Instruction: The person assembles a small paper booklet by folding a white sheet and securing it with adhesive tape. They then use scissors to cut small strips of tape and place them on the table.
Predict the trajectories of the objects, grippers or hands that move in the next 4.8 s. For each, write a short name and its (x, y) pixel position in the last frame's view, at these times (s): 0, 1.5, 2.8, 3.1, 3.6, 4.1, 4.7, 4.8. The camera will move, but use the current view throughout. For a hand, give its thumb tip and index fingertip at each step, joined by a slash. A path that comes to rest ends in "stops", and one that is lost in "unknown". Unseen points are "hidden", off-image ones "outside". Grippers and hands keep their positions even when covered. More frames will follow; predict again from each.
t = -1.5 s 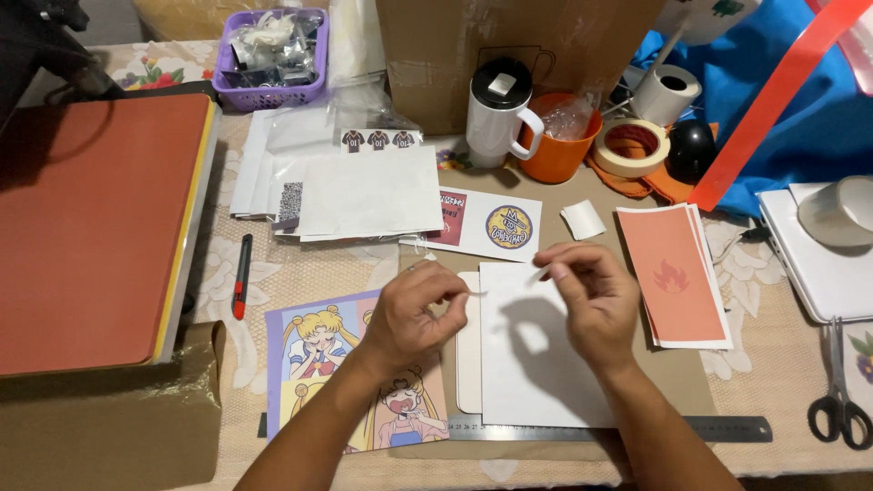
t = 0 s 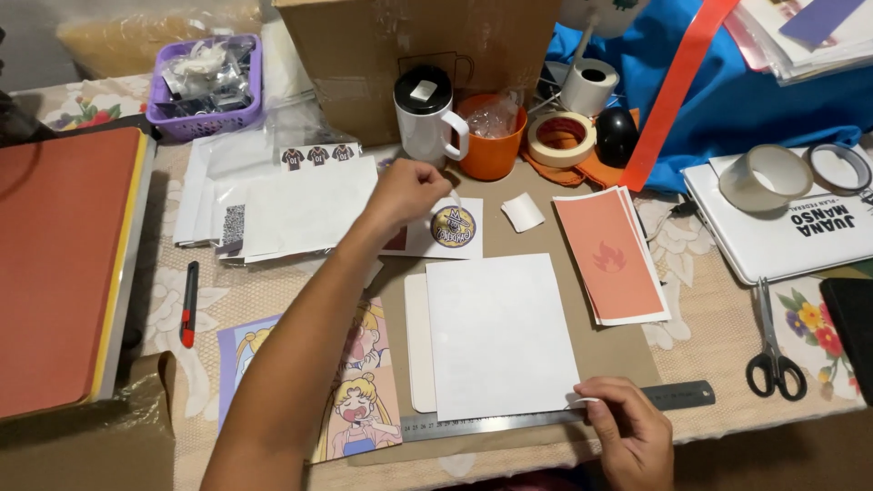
small strip of masking tape: (581, 401) (545, 346) (494, 240) (492, 246) (497, 253) (505, 253) (498, 265) (497, 265)
left hand: (444, 184)/(442, 199) (475, 309)/(464, 264) (478, 282)/(481, 265) (476, 281)/(480, 264) (477, 284)/(483, 261) stops
right hand: (594, 399)/(580, 391) (565, 343)/(552, 335) (503, 269)/(492, 256) (505, 266)/(497, 259) (506, 264)/(504, 244) (511, 267)/(509, 237) (506, 260)/(505, 254) (505, 260)/(504, 256)

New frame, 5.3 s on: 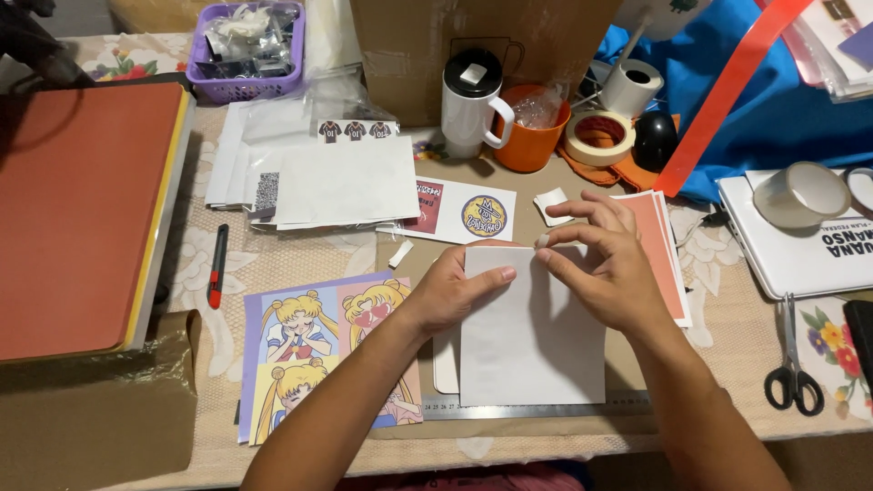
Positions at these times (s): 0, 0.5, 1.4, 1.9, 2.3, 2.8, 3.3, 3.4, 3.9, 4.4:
white paper sheet with backing pad: (532, 326) (532, 325) (533, 329) (530, 328) (529, 316) (491, 207) (507, 295) (504, 312) (522, 340) (518, 347)
small strip of masking tape: (540, 244) (539, 239) hidden hidden hidden (506, 108) hidden hidden hidden hidden
left hand: (518, 270)/(528, 250) (517, 270)/(527, 251) (520, 269)/(521, 259) (520, 273)/(517, 260) (508, 256)/(506, 242) (446, 194)/(436, 183) (422, 296)/(422, 289) (433, 325)/(428, 323) (459, 379)/(448, 373) outside/(499, 470)
right hand: (537, 254)/(541, 246) (537, 251)/(553, 220) (535, 267)/(542, 263) (529, 267)/(545, 265) (540, 263)/(548, 219) (560, 277)/(566, 241) (557, 296)/(560, 257) (566, 303)/(566, 268) (574, 300)/(566, 263) (523, 286)/(509, 264)

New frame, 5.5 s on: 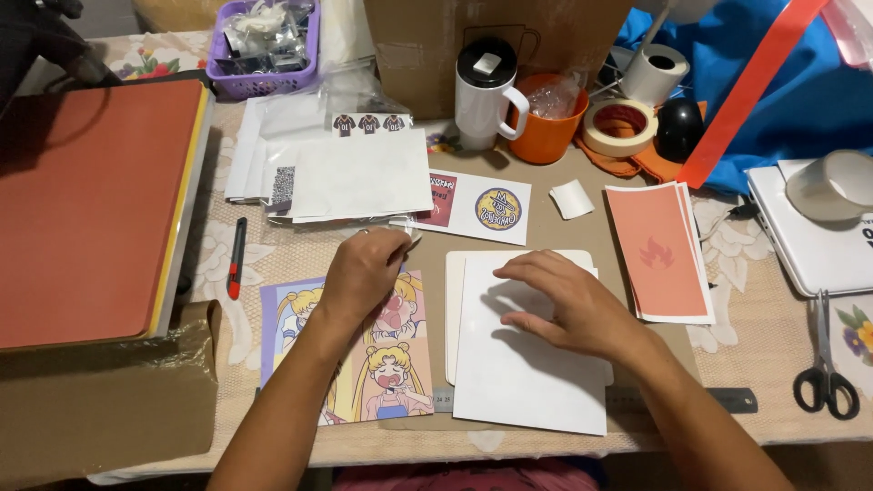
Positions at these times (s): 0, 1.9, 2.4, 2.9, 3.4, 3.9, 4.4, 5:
small strip of masking tape: (412, 243) (398, 295) (401, 292) (450, 279) (492, 358) (501, 377) (507, 379) (515, 375)
left hand: (400, 249)/(408, 246) (379, 313)/(375, 306) (385, 309)/(383, 301) (435, 295)/(423, 282) (482, 356)/(473, 335) (493, 379)/(478, 351) (499, 382)/(482, 348) (506, 379)/(497, 366)

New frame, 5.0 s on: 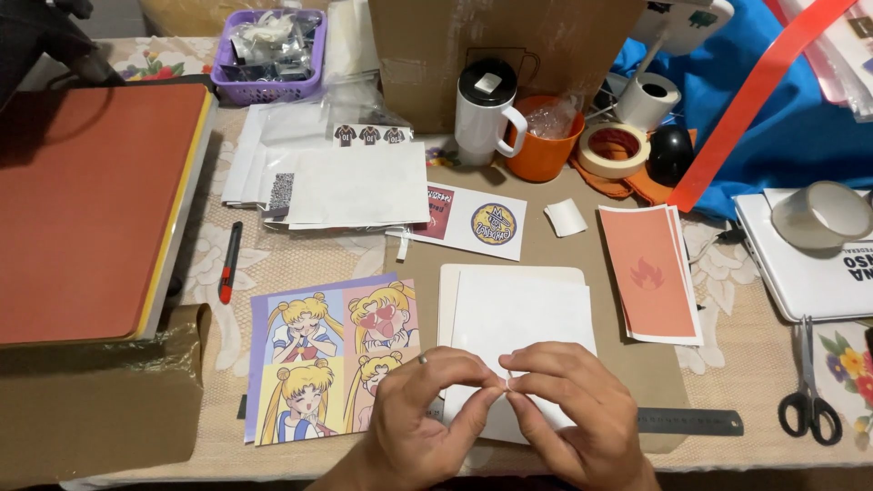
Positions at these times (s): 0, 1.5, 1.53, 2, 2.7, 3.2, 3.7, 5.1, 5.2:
small strip of masking tape: (506, 385) (661, 251) (662, 238) (663, 142) (654, 246) (646, 352) (595, 349) (543, 300) (537, 272)
left hand: (496, 389)/(487, 375) (415, 383)/(409, 368) (408, 381)/(402, 368) (384, 385)/(379, 376) (164, 183)/(200, 253) (225, 239)/(294, 175) (279, 258)/(371, 208) (545, 301)/(549, 278) (534, 294)/(545, 262)
right hand: (514, 396)/(514, 386) (679, 243)/(669, 218) (678, 230)/(669, 209) (674, 135)/(684, 125) (669, 231)/(651, 214) (656, 347)/(619, 303) (599, 347)/(589, 322) (570, 338)/(593, 299) (582, 317)/(623, 282)

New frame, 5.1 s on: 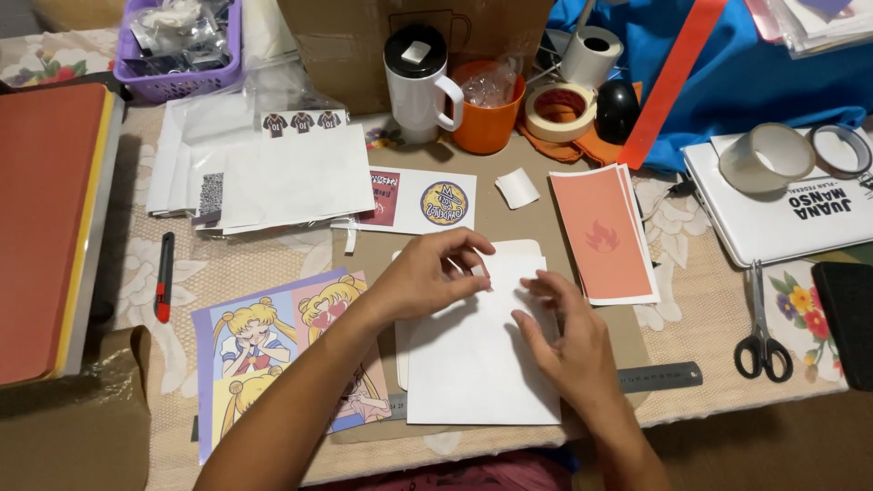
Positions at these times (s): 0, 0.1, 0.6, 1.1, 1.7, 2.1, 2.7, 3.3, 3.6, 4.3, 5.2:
white paper sheet with backing pad: (482, 341) (483, 339) (486, 339) (487, 340) (486, 339) (488, 338) (489, 339) (489, 339) (489, 339) (491, 337) (515, 363)
small strip of masking tape: (487, 282) (479, 254) (492, 245) (486, 251) (485, 251) (482, 254) (482, 249) (490, 249) hidden hidden hidden
left hand: (488, 283)/(492, 258) (477, 278)/(486, 242) (476, 268)/(500, 237) (481, 263)/(500, 239) (481, 263)/(500, 239) (480, 265)/(499, 245) (481, 258)/(499, 234) (485, 257)/(501, 231) (486, 259)/(504, 232) (494, 256)/(497, 246) (502, 334)/(460, 331)
right hand: (518, 317)/(537, 275) (529, 294)/(567, 253) (522, 291)/(550, 234) (510, 299)/(525, 257) (507, 289)/(515, 255) (505, 287)/(512, 261) (506, 288)/(513, 262) (500, 284)/(505, 263) (501, 284)/(506, 263) (513, 280)/(519, 255) (524, 338)/(551, 283)

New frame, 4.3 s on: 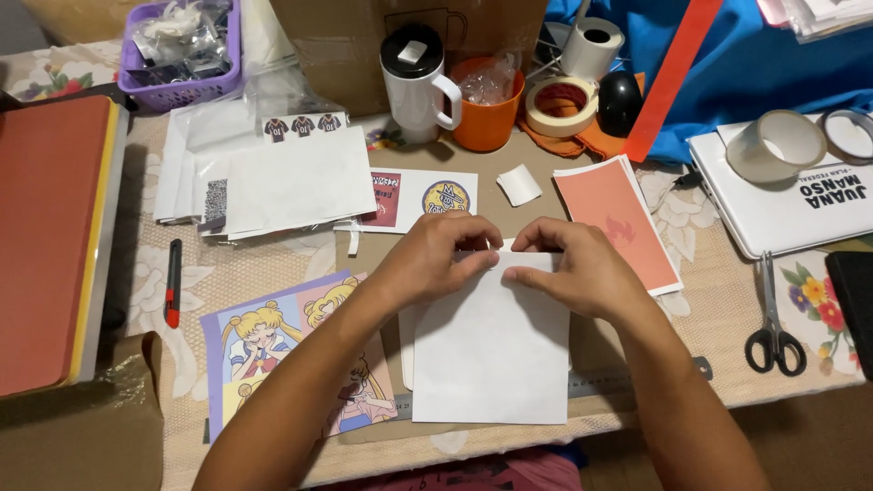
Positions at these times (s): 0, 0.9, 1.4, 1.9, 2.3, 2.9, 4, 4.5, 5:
white paper sheet with backing pad: (491, 337) (512, 363) (497, 345) (453, 322) (435, 293) (411, 330) (374, 364) (151, 352) (32, 294)
left hand: (492, 255)/(496, 245) (498, 335)/(457, 332) (487, 326)/(467, 329) (406, 308)/(409, 291) (335, 383)/(366, 328) (302, 351)/(316, 322) (287, 397)/(292, 346) (38, 385)/(32, 339) outside
right hand: (512, 278)/(518, 253) (520, 339)/(547, 283) (562, 316)/(565, 296) (516, 326)/(523, 247) (517, 299)/(531, 244) (527, 324)/(519, 349) (462, 349)/(486, 379) (486, 376)/(476, 376) (545, 362)/(534, 359)

